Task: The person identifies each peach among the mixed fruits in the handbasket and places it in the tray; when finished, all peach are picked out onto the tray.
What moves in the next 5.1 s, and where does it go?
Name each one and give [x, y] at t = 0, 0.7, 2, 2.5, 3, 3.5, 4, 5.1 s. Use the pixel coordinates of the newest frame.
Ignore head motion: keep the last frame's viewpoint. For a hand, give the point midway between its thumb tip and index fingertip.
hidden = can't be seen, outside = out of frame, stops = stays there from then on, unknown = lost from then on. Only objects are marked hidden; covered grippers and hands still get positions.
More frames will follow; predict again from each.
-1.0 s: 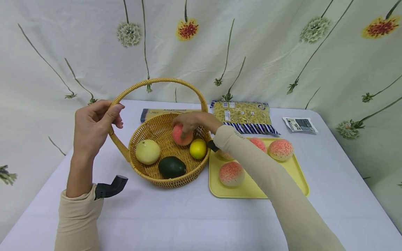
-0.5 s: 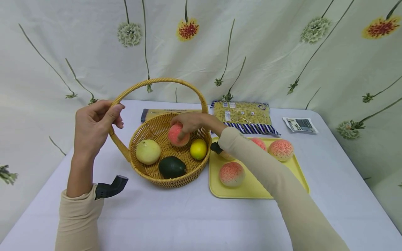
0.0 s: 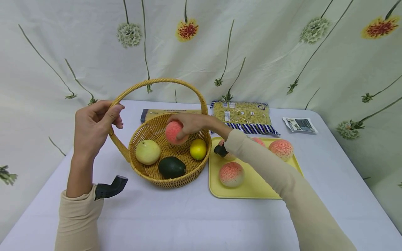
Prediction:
pink-red peach: [176, 132] [178, 135] [181, 140] [185, 141] [196, 140] [209, 144] [220, 147] [246, 155]
right hand: [165, 132] [166, 134] [169, 138] [173, 139] [185, 138] [199, 141] [210, 145] [237, 152]

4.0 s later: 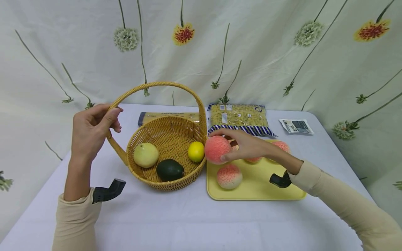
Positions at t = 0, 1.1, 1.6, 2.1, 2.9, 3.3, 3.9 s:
pink-red peach: [217, 150] [243, 157] [250, 161] [257, 169] [258, 175] stops
right hand: [207, 148] [234, 154] [241, 159] [247, 166] [249, 172] stops

